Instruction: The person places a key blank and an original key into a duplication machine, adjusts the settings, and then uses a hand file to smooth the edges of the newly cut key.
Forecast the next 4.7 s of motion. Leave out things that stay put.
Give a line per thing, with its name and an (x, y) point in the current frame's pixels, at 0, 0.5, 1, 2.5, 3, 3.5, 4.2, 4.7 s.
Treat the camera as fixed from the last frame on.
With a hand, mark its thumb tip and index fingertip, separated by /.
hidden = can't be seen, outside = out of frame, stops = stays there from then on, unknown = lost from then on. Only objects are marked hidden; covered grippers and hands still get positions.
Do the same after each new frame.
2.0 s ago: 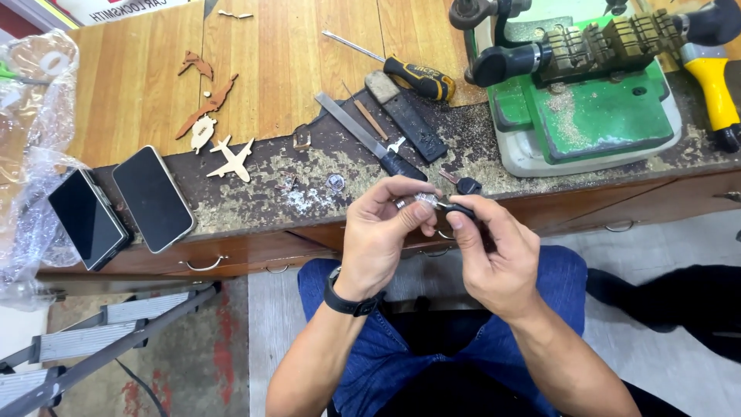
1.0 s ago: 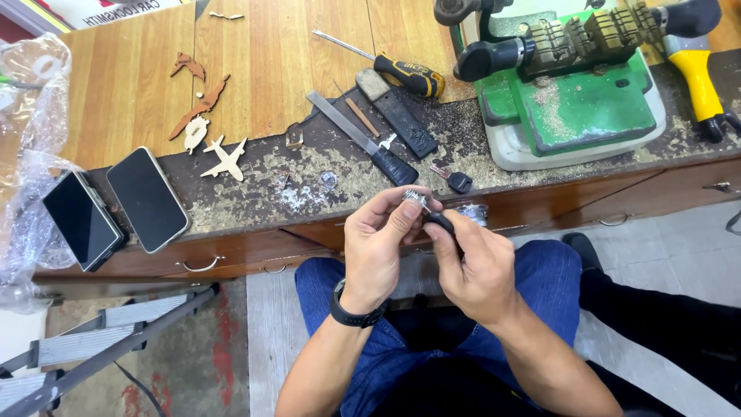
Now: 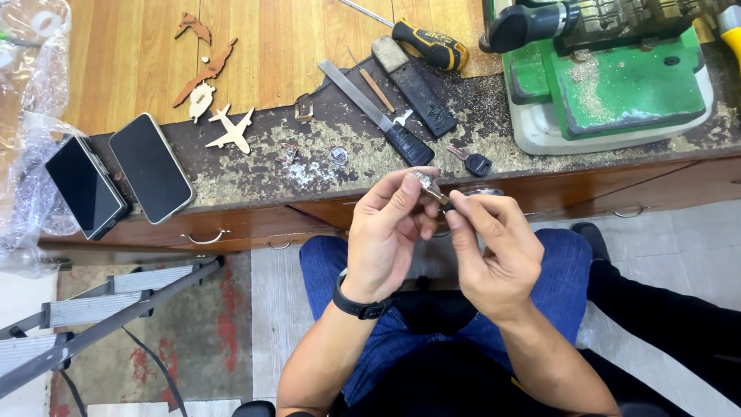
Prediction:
small silver lock cylinder: (423, 182) (426, 185) (410, 164) (392, 165) stops
black-headed key with brass blade: (448, 203) (448, 204) (483, 197) (452, 209) (457, 213) (458, 221) (453, 228) (453, 229)
black-headed key with reddish blade: (474, 162) (474, 162) (474, 162) (445, 210) (448, 212) (449, 220) stops
left hand: (414, 178)/(431, 169) (426, 189)/(433, 176) (416, 165)/(401, 147) (463, 224)/(447, 192) (465, 228)/(448, 196) (467, 236)/(452, 206) (461, 241)/(448, 213) (463, 241)/(447, 214)
right hand: (455, 210)/(460, 191) (449, 209)/(461, 187) (488, 207)/(497, 193) (454, 231)/(460, 215) (452, 237)/(459, 223) (450, 243)/(460, 231) (445, 252)/(459, 234) (446, 254)/(459, 237)

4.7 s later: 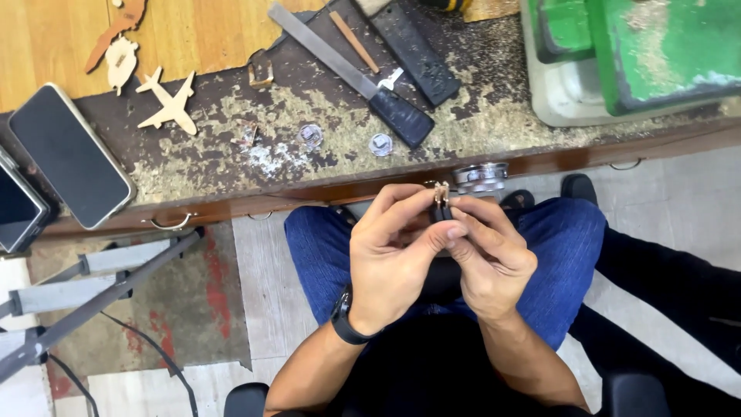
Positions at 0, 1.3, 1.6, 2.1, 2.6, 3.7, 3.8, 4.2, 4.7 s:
black-headed key with brass blade: (446, 205) (448, 213) (451, 214) (455, 220) (453, 226) stops
black-headed key with reddish blade: (438, 205) (441, 216) (442, 219) (445, 224) (444, 228) (433, 227) (433, 225) (432, 221) (440, 223)
left hand: (459, 223)/(440, 191) (454, 223)/(439, 197) (453, 222)/(440, 197) (457, 226)/(443, 203) (459, 237)/(448, 209) (456, 243)/(450, 214) (454, 242)/(449, 211) (453, 236)/(452, 206) (458, 237)/(449, 208)
right hand: (438, 233)/(454, 214) (445, 236)/(457, 216) (449, 236)/(461, 216) (449, 237)/(461, 217) (444, 235)/(459, 223) (447, 238)/(460, 233) (447, 238)/(461, 235) (448, 239)/(458, 236) (445, 237)/(462, 229)

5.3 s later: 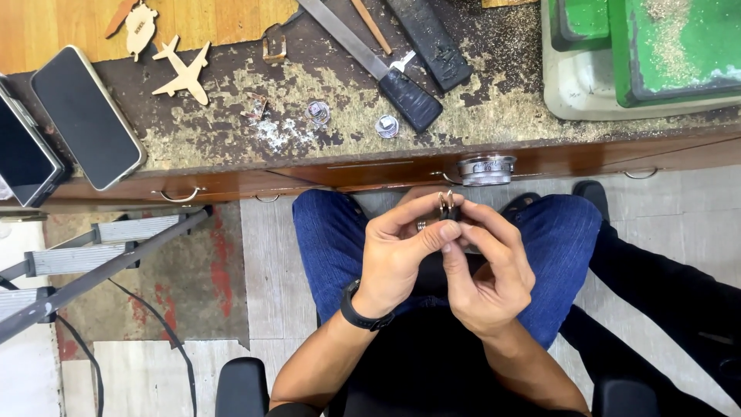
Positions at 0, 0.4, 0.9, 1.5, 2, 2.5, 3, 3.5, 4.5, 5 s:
black-headed key with brass blade: (453, 210) (457, 217) (453, 221) (451, 219) (470, 221) (504, 219) (474, 211) (444, 185) (428, 197) (422, 207)
black-headed key with reddish blade: (442, 208) (443, 208) (440, 203) (442, 205) (474, 138) (477, 103) (465, 120) stops
flat metal file with black handle: (369, 60) (369, 60) (369, 60) (369, 60) (369, 60) (369, 60) (369, 60) (369, 60) (358, 50) (380, 36)
left hand: (461, 226)/(455, 194) (449, 218)/(458, 197) (445, 209)/(454, 194) (441, 207)/(447, 196) (464, 146)/(467, 125) (484, 132)/(494, 108) (471, 210)/(481, 204) (444, 193)/(450, 195) (429, 208)/(440, 199) (426, 217)/(431, 205)
right hand: (446, 231)/(462, 222) (445, 237)/(466, 224) (439, 238)/(464, 223) (441, 234)/(460, 224) (457, 233)/(476, 226) (487, 229)/(513, 222) (469, 230)/(483, 229) (496, 223)/(503, 217) (409, 86)/(416, 64) (414, 48)/(440, 45)

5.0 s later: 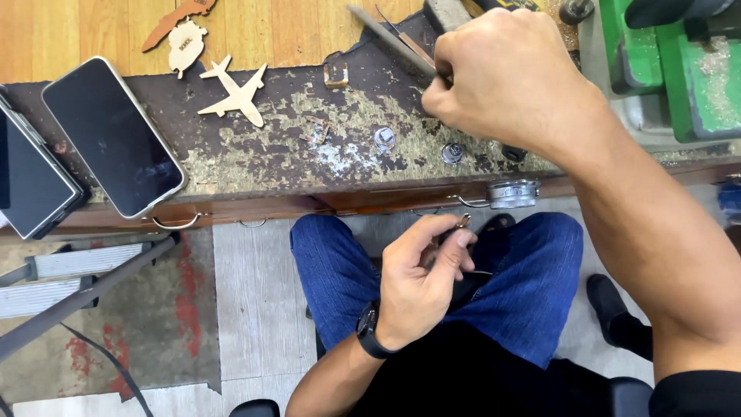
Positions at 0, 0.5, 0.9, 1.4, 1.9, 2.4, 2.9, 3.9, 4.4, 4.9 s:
black-headed key with brass blade: (457, 228) (473, 230) (487, 218) (470, 209) (478, 209) (487, 209) (475, 191) (491, 172) (494, 177) (491, 179)
flat metal file with black handle: (426, 72) (570, 143) (541, 273) (528, 259) (520, 241) (517, 214) (561, 172) stops
left hand: (463, 237)/(466, 226) (462, 224)/(480, 219) (454, 220)/(485, 210) (451, 225)/(483, 216) (456, 221)/(485, 214) (466, 213)/(488, 204) (483, 190)/(479, 184) (506, 162)/(503, 160) (515, 157)/(520, 165) (512, 162)/(515, 167)
right hand: (442, 83)/(463, 82) (577, 196)/(572, 164) (539, 312)/(537, 280) (521, 295)/(520, 265) (517, 279)/(517, 249) (514, 254)/(511, 226) (552, 205)/(564, 170) (568, 209)/(576, 183) stops

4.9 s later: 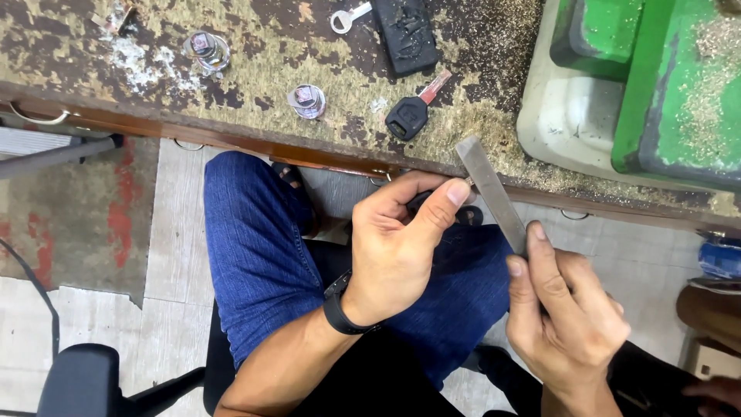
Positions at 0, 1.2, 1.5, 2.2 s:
black-headed key with brass blade: (431, 200) (432, 210) (424, 208) (419, 213)
flat metal file with black handle: (509, 224) (511, 242) (501, 240) (499, 238)
left hand: (461, 187)/(466, 193) (460, 193)/(460, 203) (451, 191)/(452, 202) (442, 196)/(445, 207)
right hand: (519, 255)/(532, 230) (513, 271)/(530, 246) (507, 272)/(525, 246) (506, 267)/(524, 242)

